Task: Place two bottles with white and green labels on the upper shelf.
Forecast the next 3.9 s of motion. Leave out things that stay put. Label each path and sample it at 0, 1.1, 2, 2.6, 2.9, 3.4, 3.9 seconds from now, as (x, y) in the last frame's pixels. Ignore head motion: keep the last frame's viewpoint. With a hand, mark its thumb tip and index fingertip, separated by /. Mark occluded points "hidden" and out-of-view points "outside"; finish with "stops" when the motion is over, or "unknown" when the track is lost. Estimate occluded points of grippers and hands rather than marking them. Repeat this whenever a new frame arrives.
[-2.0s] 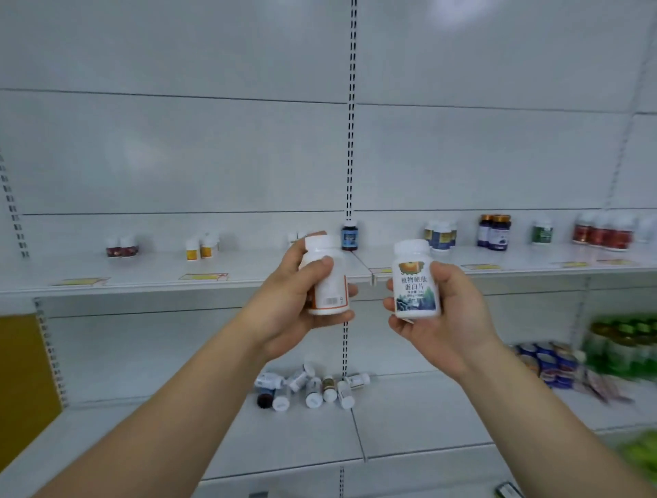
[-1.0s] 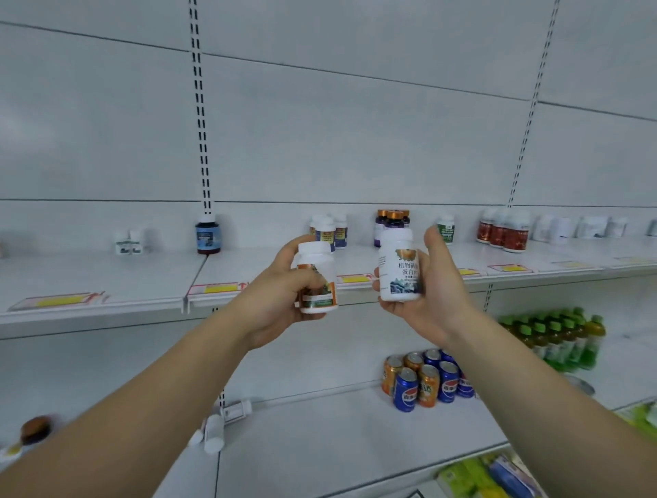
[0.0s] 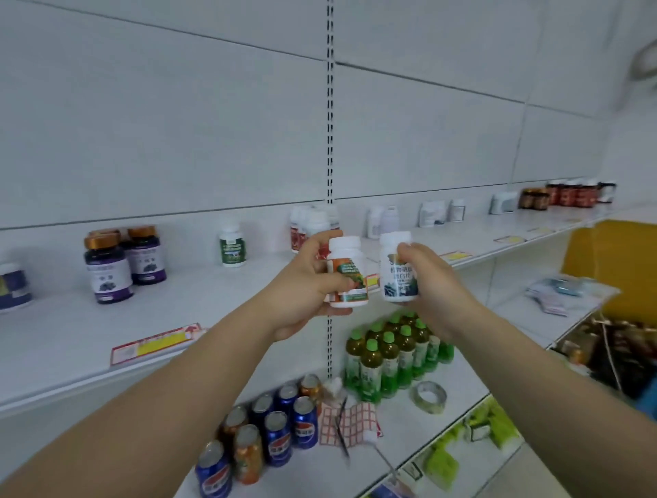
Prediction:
white bottle with orange and green label: (347, 272) (503, 222) (485, 214) (469, 209) (468, 208) (476, 206) (484, 203)
white bottle with blue mountain label: (398, 267) (522, 223) (491, 212) (490, 209) (489, 209) (493, 205) (448, 217)
left hand: (352, 286)/(349, 237) (505, 231)/(493, 201) (484, 220)/(475, 199) (466, 213)/(457, 194) (464, 212)/(456, 191) (477, 223)/(455, 226) (455, 237)/(429, 233)
right hand: (396, 248)/(387, 248) (518, 212)/(511, 209) (488, 209)/(485, 205) (488, 206)/(485, 201) (488, 205)/(484, 201) (492, 201)/(489, 198) (446, 214)/(444, 211)

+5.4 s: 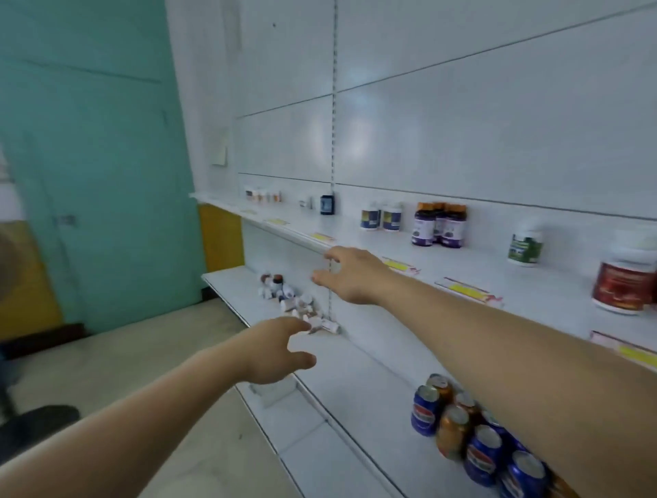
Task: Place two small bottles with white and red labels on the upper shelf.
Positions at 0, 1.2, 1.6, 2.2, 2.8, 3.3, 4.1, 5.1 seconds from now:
small white bottle with yellow label: hidden (261, 290) (261, 290) (255, 291) (189, 220) (182, 192) (242, 196) (258, 195)
small white bottle with maroon label: hidden (269, 291) (269, 291) (268, 296) (208, 232) (201, 196) (251, 197) (246, 190)
left hand: (318, 354)/(313, 319) (235, 283)/(240, 280) (247, 285)/(253, 281) (256, 292)/(257, 289) (187, 216)/(195, 215) (181, 190)/(183, 183) (240, 198)/(241, 189) (245, 193)/(252, 189)
right hand: (308, 272)/(323, 252) (258, 272)/(268, 273) (263, 283)/(274, 283) (262, 300)/(269, 298) (210, 231)/(211, 223) (202, 194)/(202, 185) (250, 194)/(252, 189) (245, 188)/(247, 182)

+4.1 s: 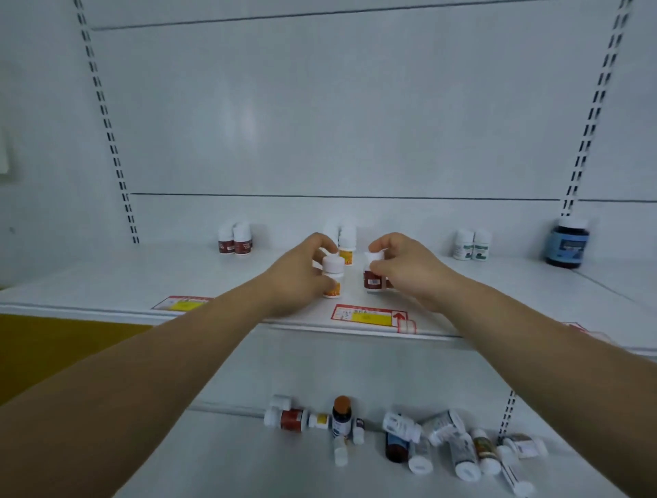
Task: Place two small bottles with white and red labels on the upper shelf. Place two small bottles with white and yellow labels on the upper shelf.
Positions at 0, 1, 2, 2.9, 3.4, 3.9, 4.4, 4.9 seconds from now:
small white bottle with yellow label: (333, 276) (328, 255) stops
small white bottle with maroon label: (374, 271) (348, 252) (221, 244) stops
small white bottle with yellow label: (341, 452) (341, 452) (341, 452) (341, 452) (341, 452) (341, 452) (332, 457) (301, 481)
small white bottle with maroon label: (358, 430) (358, 430) (358, 430) (358, 430) (358, 430) (358, 430) (357, 429) (364, 485)
left hand: (336, 283)/(339, 254) (304, 261)/(297, 241) (189, 279)/(189, 264) (182, 378)/(201, 322) outside/(303, 489) (340, 472)/(331, 439) (330, 469)/(326, 458) (298, 479)/(300, 449)
right hand: (369, 263)/(366, 247) (343, 250)/(344, 229) (219, 243)/(235, 232) (207, 311)/(235, 269) (367, 479)/(376, 464) (362, 450)/(368, 429) (353, 453)/(355, 433) (364, 478)/(360, 458)

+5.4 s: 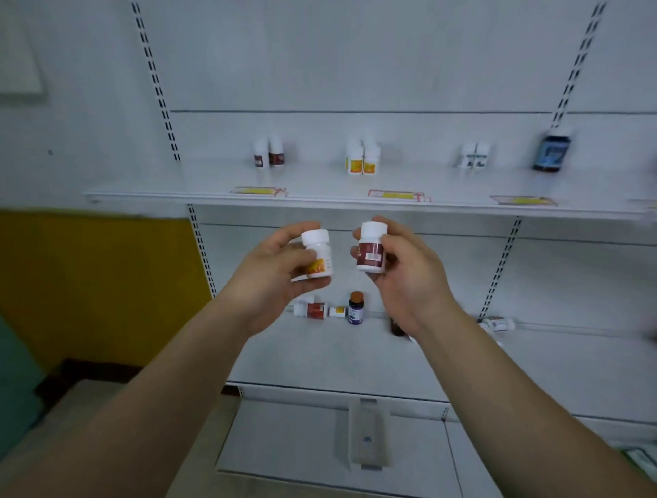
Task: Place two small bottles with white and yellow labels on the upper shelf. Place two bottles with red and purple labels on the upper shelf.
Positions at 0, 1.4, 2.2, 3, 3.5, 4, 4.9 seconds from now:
small white bottle with yellow label: (317, 254) (250, 166) (321, 169) (357, 165) stops
small white bottle with maroon label: (372, 246) (278, 158) stops
left hand: (313, 254)/(320, 228) (255, 173)/(254, 151) (324, 178)/(326, 154) (360, 172)/(359, 144) (352, 175)/(339, 154) (323, 227)/(319, 203) (305, 319)/(296, 300)
right hand: (378, 240)/(370, 221) (273, 164)/(284, 149) (348, 176)/(358, 172) (378, 179)/(396, 174) (379, 175)/(397, 173) (331, 185)/(347, 166) (348, 303)/(357, 293)

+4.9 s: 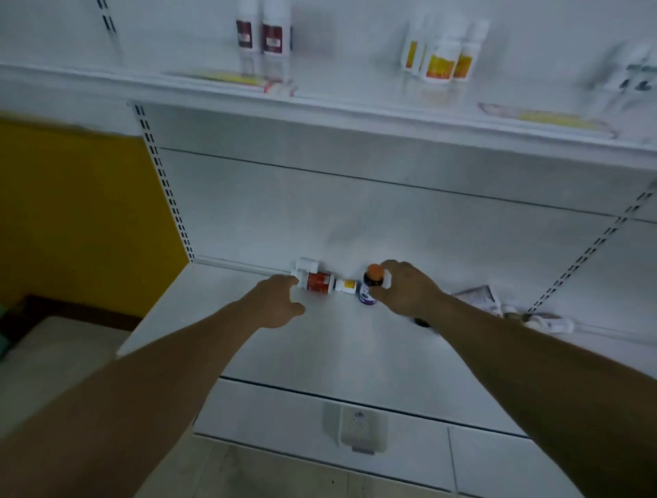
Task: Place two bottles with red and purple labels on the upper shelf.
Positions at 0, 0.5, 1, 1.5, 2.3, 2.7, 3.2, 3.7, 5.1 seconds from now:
white bottle with red heartbeat label: (314, 281) (314, 281) (316, 288) (274, 321) hidden hidden hidden hidden outside
dark bottle with purple label and orange cap: (371, 284) (366, 287) (364, 300) (340, 331) hidden hidden hidden hidden outside
left hand: (305, 305)/(293, 274) (300, 297)/(288, 269) (304, 297)/(299, 284) (250, 297)/(249, 290) unknown
right hand: (370, 290)/(383, 275) (362, 287)/(370, 272) (361, 290)/(369, 280) (352, 299)/(363, 291) unknown

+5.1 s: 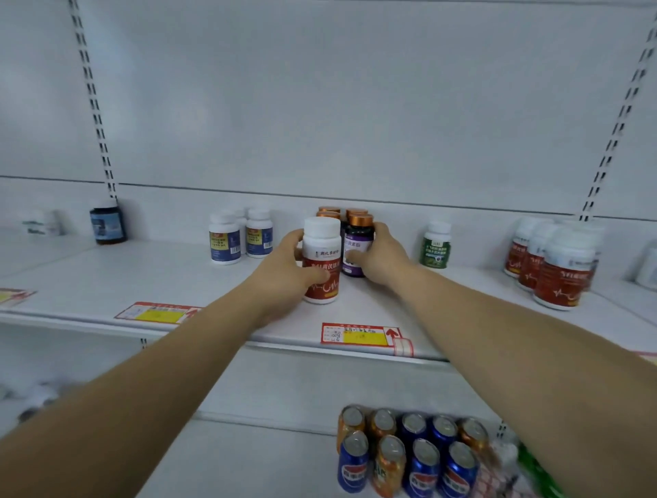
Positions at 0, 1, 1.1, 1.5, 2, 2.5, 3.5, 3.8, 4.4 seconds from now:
white bottle with red heartbeat label: (321, 261) (651, 284) outside outside outside outside (626, 274) stops
left hand: (327, 270)/(313, 228) (641, 299)/(600, 252) outside/(622, 265) outside/(635, 259) (654, 302)/(631, 271) (592, 275)/(578, 218) (569, 297)/(549, 217) (569, 292)/(558, 221) (562, 282)/(550, 220)
right hand: (346, 251)/(365, 229) (653, 309)/(641, 296) outside/(653, 300) (655, 324)/(635, 307) outside/(642, 298) (653, 278)/outside (606, 267)/(601, 224) (610, 261)/(606, 225) (611, 262)/(605, 225)

